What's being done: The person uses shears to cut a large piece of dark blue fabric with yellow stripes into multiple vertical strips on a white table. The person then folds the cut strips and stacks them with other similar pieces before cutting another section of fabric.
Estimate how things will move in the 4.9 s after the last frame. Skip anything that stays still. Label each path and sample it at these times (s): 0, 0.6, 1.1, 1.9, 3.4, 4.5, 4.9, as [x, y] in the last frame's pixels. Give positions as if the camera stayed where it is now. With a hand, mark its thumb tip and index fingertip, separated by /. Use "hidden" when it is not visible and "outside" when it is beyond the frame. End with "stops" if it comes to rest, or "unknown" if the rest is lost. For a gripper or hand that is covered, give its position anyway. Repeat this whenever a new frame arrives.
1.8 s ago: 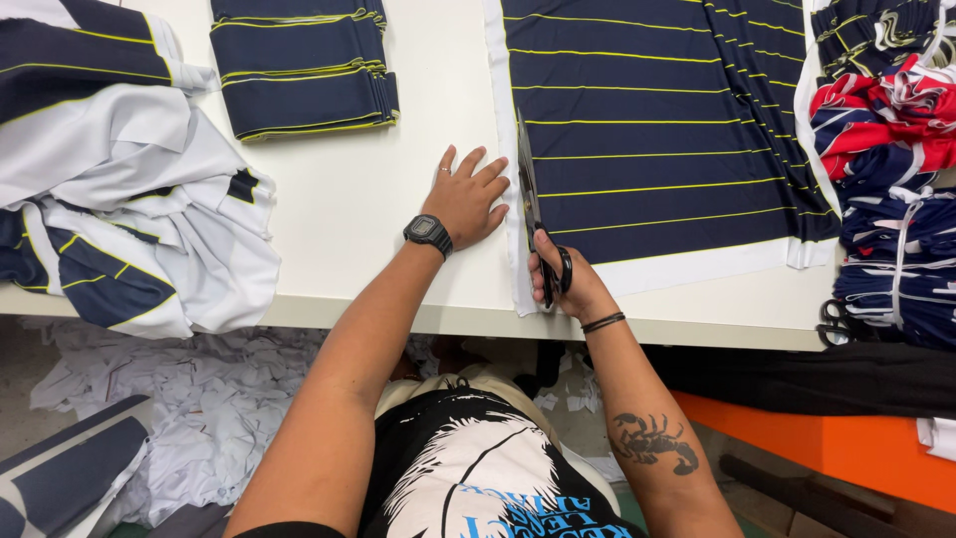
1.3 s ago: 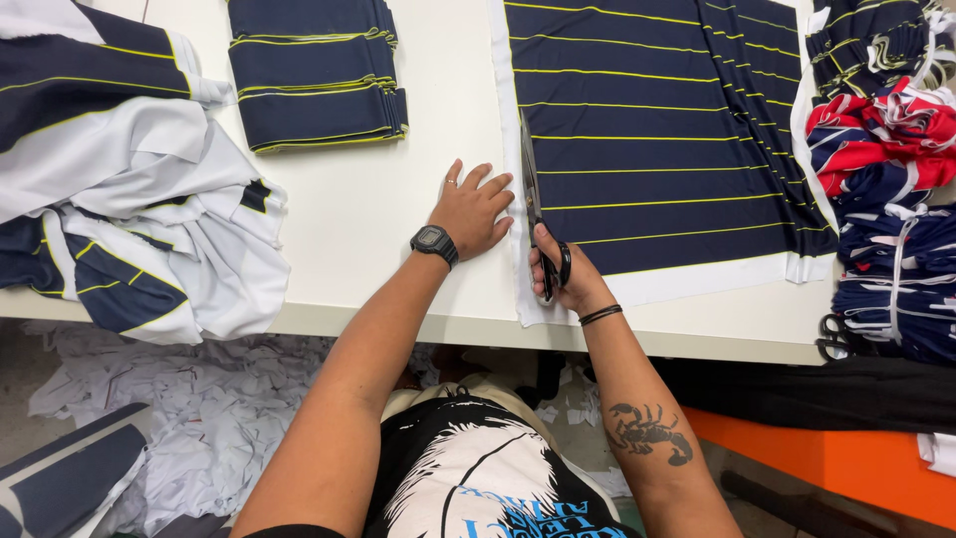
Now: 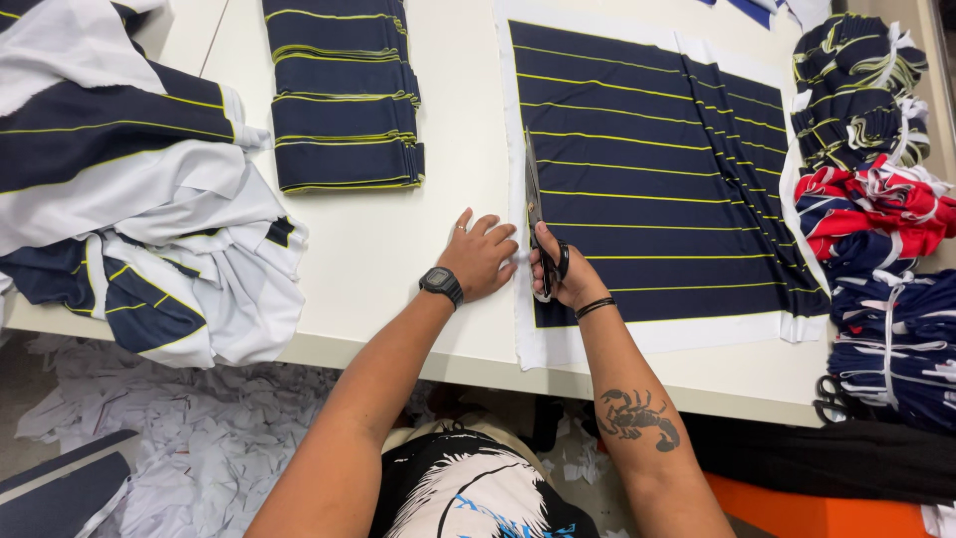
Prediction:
large black-handled shears: [536, 221] [534, 205] [531, 207] [538, 180] [533, 141] [533, 125] [535, 108]
left hand: [512, 268]/[513, 250] [512, 273]/[511, 254] [513, 211]/[515, 186] [516, 191]/[515, 165] [511, 193]/[512, 169] [513, 134]/[507, 107] [512, 134]/[506, 106]
right hand: [540, 224]/[536, 260] [539, 206]/[536, 242] [538, 213]/[533, 247] [541, 185]/[541, 219] [541, 139]/[537, 177] [534, 127]/[537, 160] [540, 108]/[538, 147]

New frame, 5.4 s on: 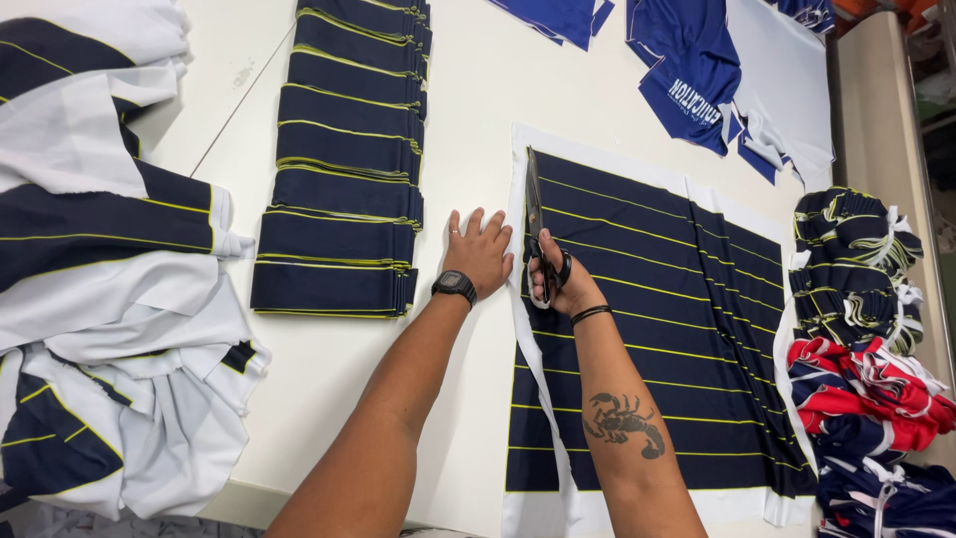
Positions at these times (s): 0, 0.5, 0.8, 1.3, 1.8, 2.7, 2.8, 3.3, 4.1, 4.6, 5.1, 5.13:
large black-handled shears: [535, 229] [532, 221] [532, 213] [551, 204] [652, 357] [704, 443] [736, 482] outside [685, 399] [689, 389] [767, 433] [768, 437]
navy fabric panel with yellow stripes: [660, 326] [660, 326] [660, 326] [660, 326] [685, 359] [665, 381] [665, 381] [642, 365] [622, 317] [649, 369] [617, 370] [614, 365]
white fabric edge strip: [523, 321] [523, 321] [523, 321] [514, 324] [542, 374] hidden hidden hidden hidden hidden hidden hidden
right hand: [543, 230]/[537, 260] [539, 223]/[535, 253] [535, 212]/[534, 240] [551, 217]/[544, 242] [647, 412]/[612, 410] [657, 478]/[666, 490] [685, 511]/[698, 533] outside [685, 440]/[709, 429] [686, 430]/[702, 416] [740, 465]/[761, 470] [740, 471]/[761, 477]

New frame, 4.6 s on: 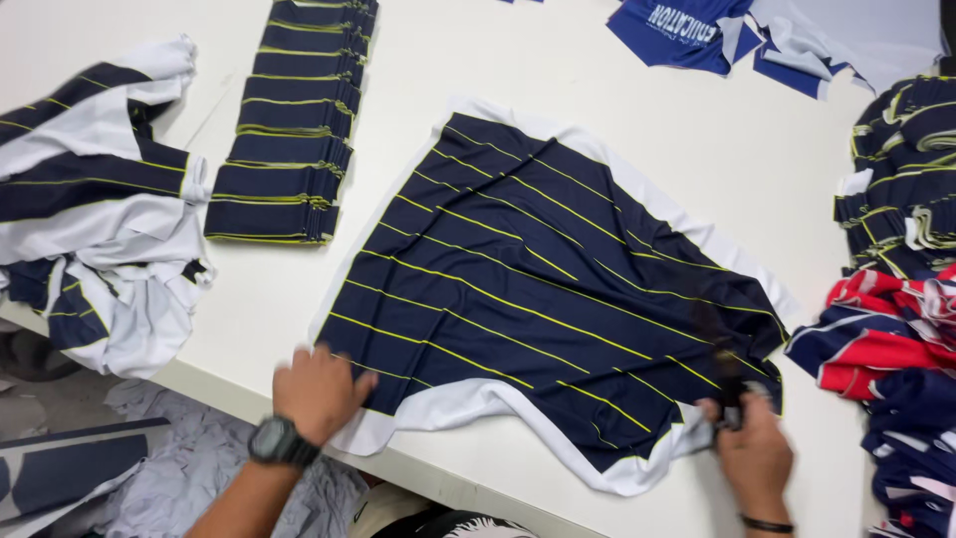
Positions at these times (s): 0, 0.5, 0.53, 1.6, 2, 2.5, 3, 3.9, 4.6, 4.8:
large black-handled shears: [724, 366] [873, 435] [876, 441] [750, 461] outside outside outside outside outside outside
navy fabric panel with yellow stripes: [538, 299] [612, 331] [614, 328] [434, 405] stops
left hand: [382, 385]/[349, 377] [657, 288]/[650, 240] [672, 278]/[662, 232] [364, 397]/[362, 368] [397, 524]/[411, 510] [401, 522]/[415, 518] [402, 521]/[416, 517] [406, 525]/[410, 519] stops
right hand: [719, 417]/[746, 401] [825, 476]/[867, 488] [824, 485]/[868, 498] [675, 524]/[701, 524] outside outside outside outside outside outside

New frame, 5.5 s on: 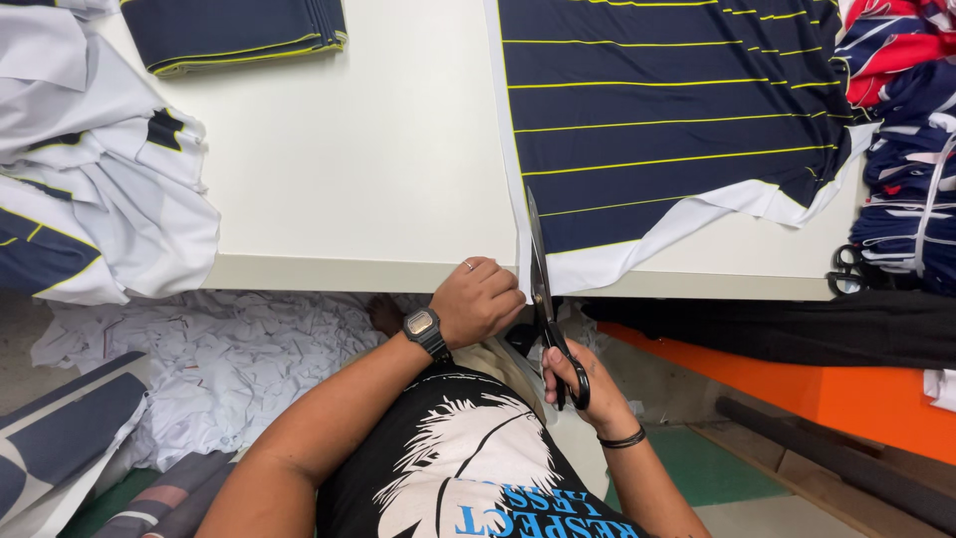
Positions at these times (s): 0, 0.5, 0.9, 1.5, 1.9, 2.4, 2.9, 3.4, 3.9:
large black-handled shears: [545, 303] [543, 303] [543, 307] [527, 315] [547, 290] [544, 270] [541, 264] [543, 257] [538, 237]
left hand: [522, 303]/[517, 298] [522, 303]/[519, 298] [531, 322]/[539, 302] [579, 531]/[622, 524] [488, 240]/[506, 227] [503, 247]/[513, 212] stops
right hand: [550, 349]/[545, 367] [542, 349]/[549, 367] [553, 356]/[550, 370] [545, 382]/[534, 374] [570, 348]/[559, 356] [560, 322]/[549, 340] [552, 313]/[544, 334] [557, 299]/[547, 328] [545, 275]/[545, 306]

